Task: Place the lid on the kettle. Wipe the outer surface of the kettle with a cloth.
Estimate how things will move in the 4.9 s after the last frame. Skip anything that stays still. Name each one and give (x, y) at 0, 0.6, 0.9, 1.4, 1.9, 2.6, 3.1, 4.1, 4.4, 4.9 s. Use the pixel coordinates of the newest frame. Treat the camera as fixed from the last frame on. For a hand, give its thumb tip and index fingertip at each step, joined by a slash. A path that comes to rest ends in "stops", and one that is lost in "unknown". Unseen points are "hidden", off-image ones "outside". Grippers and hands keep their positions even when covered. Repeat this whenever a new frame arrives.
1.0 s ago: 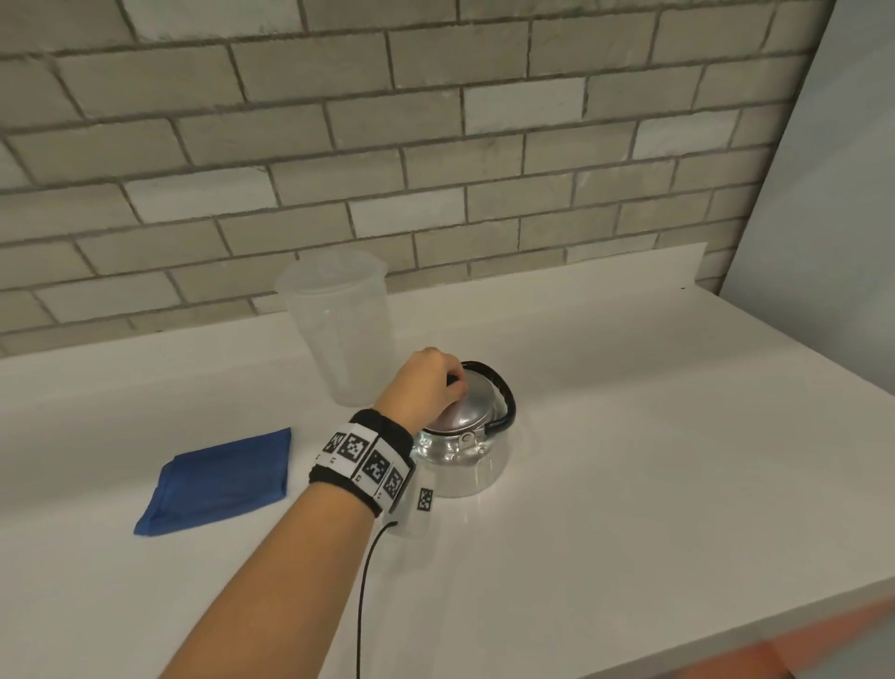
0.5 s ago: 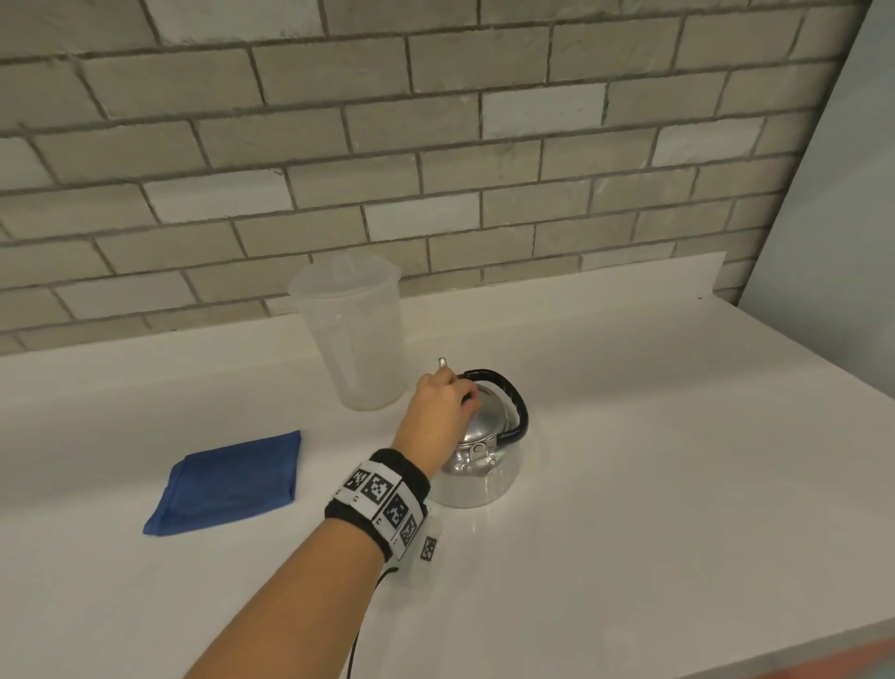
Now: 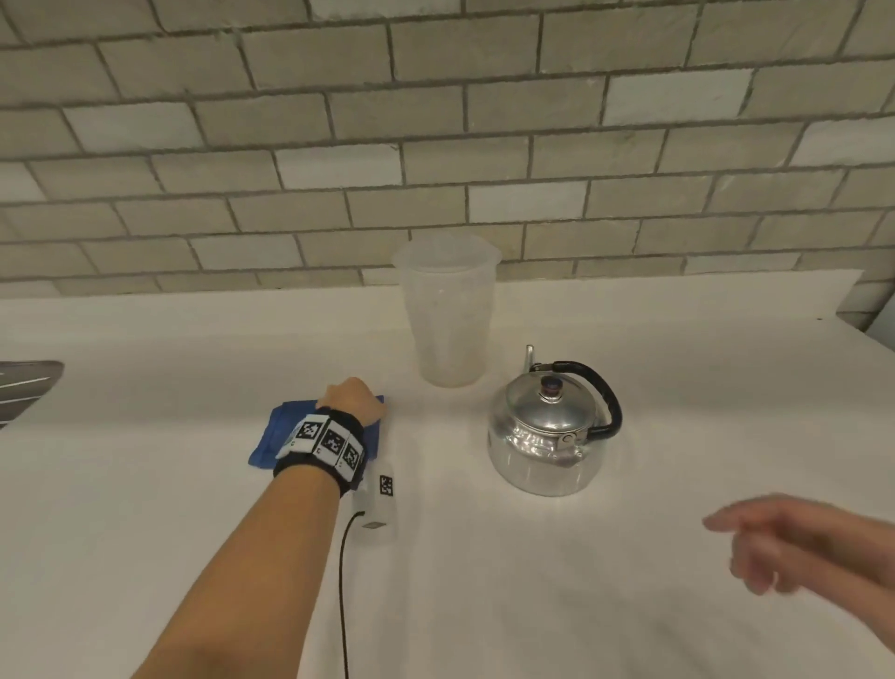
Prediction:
steel kettle with black handle: (547, 437) (551, 438) (551, 439) (539, 431) (524, 425) (552, 444) (522, 421) (518, 422) (511, 426) (499, 442)
steel kettle lid with knob: (550, 399) (550, 399) (550, 399) (529, 398) (539, 404) (552, 412) (520, 400) (514, 400) (505, 393) (501, 420)
blue cloth: (344, 431) (371, 429) (477, 397) (500, 433) (481, 415) (496, 438) (488, 443) (478, 448) (503, 476) (485, 492)

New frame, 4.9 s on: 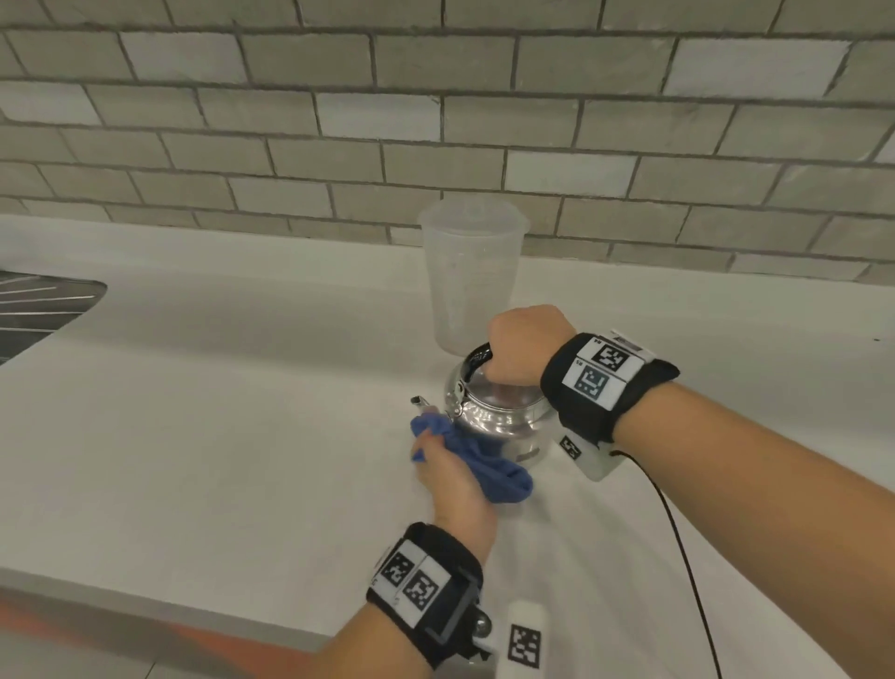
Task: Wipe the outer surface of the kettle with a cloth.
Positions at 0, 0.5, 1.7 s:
steel kettle with black handle: (501, 414) (517, 404) (508, 408)
blue cloth: (477, 459) (503, 470) (364, 403)
left hand: (437, 426)/(451, 438) (483, 409)/(515, 424) (320, 354)/(321, 354)

